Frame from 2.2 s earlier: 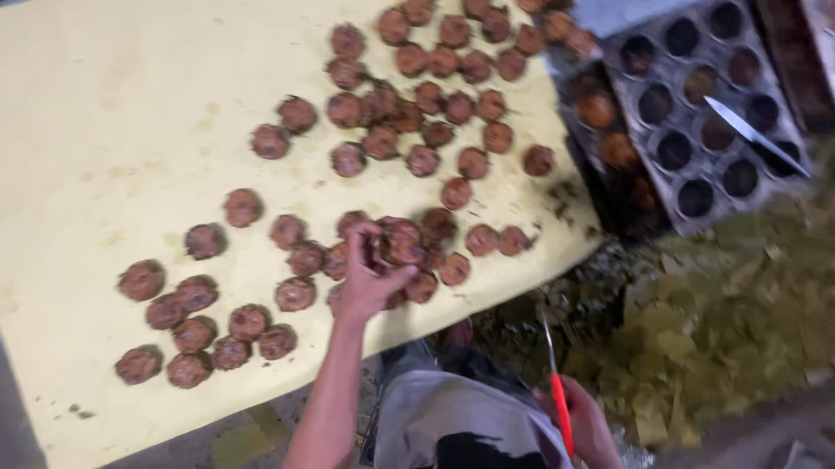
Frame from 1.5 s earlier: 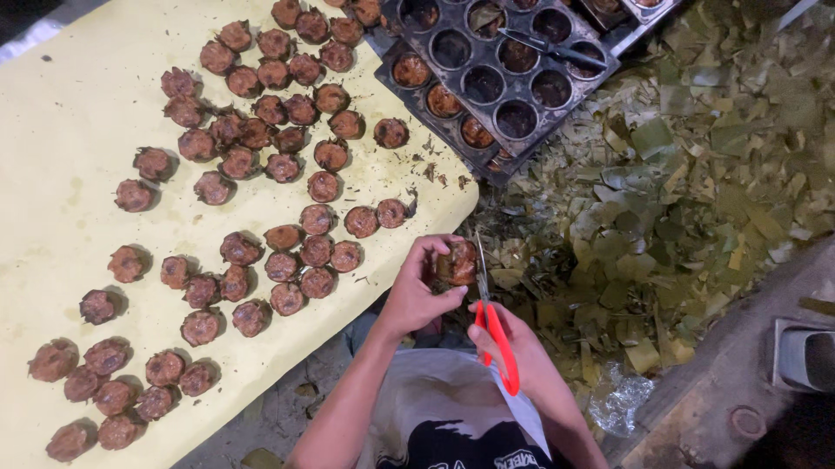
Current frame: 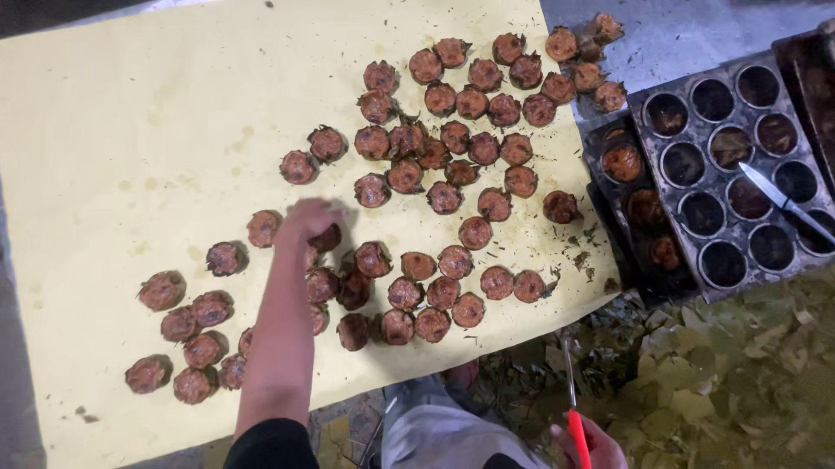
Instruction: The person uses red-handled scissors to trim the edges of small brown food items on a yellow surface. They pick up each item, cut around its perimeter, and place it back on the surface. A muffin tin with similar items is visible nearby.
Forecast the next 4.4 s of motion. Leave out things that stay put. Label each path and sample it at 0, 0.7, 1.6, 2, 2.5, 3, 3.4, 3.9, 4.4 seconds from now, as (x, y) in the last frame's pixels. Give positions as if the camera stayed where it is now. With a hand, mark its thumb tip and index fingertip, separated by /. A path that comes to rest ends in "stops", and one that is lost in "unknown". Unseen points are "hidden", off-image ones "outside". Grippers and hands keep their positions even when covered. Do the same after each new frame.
red-handled scissors: (574, 417) (540, 407) (567, 451) (567, 444) (553, 413) (579, 436) (523, 412) (565, 443) (560, 458)
small round brown cake: (324, 234) (302, 220) stops
small round brown cake: (372, 190) (506, 295) (579, 405) (563, 419) (360, 222) (350, 219) stops
small round brown cake: (298, 167) (298, 167) (298, 167) (298, 167) (298, 167) (309, 175) (457, 267) (600, 407) (592, 421)
left hand: (347, 213)/(341, 208) (490, 318)/(500, 266) (548, 348)/(560, 377) (556, 360)/(536, 396) (363, 214)/(359, 208) (301, 173)/(289, 171) (440, 258)/(452, 236) (562, 401)/(573, 342) (549, 385)/(562, 355)
right hand: (554, 429)/(563, 415) (518, 416)/(543, 392) (548, 459)/(549, 443) (544, 457)/(567, 430) (536, 428)/(554, 409) (552, 447)/(576, 432) (501, 424)/(528, 401) (545, 449)/(551, 423) outside/(539, 456)

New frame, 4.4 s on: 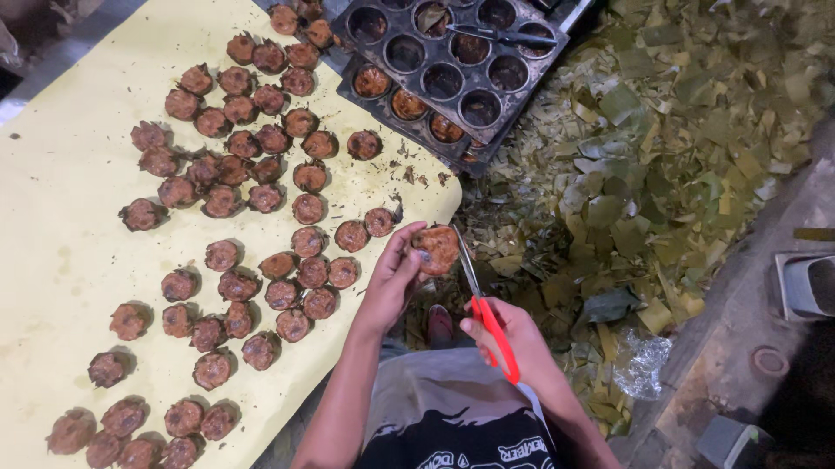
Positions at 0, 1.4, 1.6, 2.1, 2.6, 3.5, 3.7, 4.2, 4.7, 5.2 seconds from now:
red-handled scissors: (480, 306) (514, 300) (527, 307) (488, 301) (438, 295) (484, 315) (492, 313) (499, 307) (471, 314) (487, 309)
small round brown cake: (436, 249) (180, 256) (171, 257) (144, 259) stops
small round brown cake: (177, 191) (177, 191) (177, 191) (203, 206) (384, 225) (448, 262) (439, 255) (454, 270) (424, 288) (352, 298)
left hand: (422, 253)/(426, 227) (178, 244)/(167, 253) (188, 197)/(175, 202) (209, 213)/(191, 216) (394, 259)/(381, 200) (429, 260)/(433, 226) (402, 229)/(441, 230) (426, 220)/(443, 235) (424, 223)/(418, 231) (365, 276)/(372, 272)
right hand: (466, 325)/(468, 317) (503, 319)/(512, 303) (509, 322)/(522, 298) (473, 324)/(487, 294) (418, 314)/(436, 284) (474, 337)/(467, 320) (480, 338)/(476, 314) (483, 329)/(486, 310) (466, 345)/(463, 317) (476, 333)/(473, 315)

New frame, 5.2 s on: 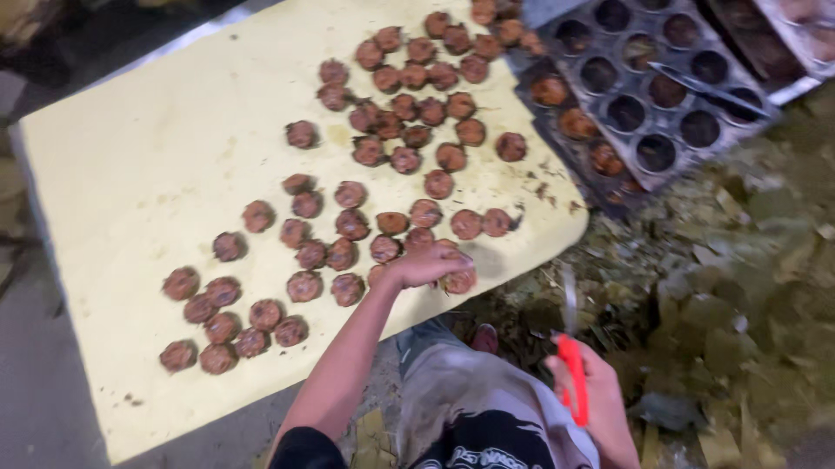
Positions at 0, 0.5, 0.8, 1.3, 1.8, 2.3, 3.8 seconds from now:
red-handled scissors: (570, 345) (609, 345) (602, 335) (598, 359) (545, 312) (560, 321) (552, 330)
small round brown cake: (458, 278) (430, 239) stops
small round brown cake: (404, 160) (404, 160) (407, 153) (409, 181) (546, 239) (554, 256) (528, 277)
left hand: (470, 264)/(470, 263) (295, 251)/(289, 234) (411, 153)/(388, 136) (418, 187)/(405, 165) (539, 268)/(533, 210) (537, 270)/(537, 224) (517, 214)/(529, 242)
right hand: (550, 363)/(552, 345) (588, 346)/(589, 343) (580, 340)/(584, 335) (571, 363)/(583, 353) (527, 325)/(531, 306) (540, 334)/(542, 313) (528, 349)/(548, 330)

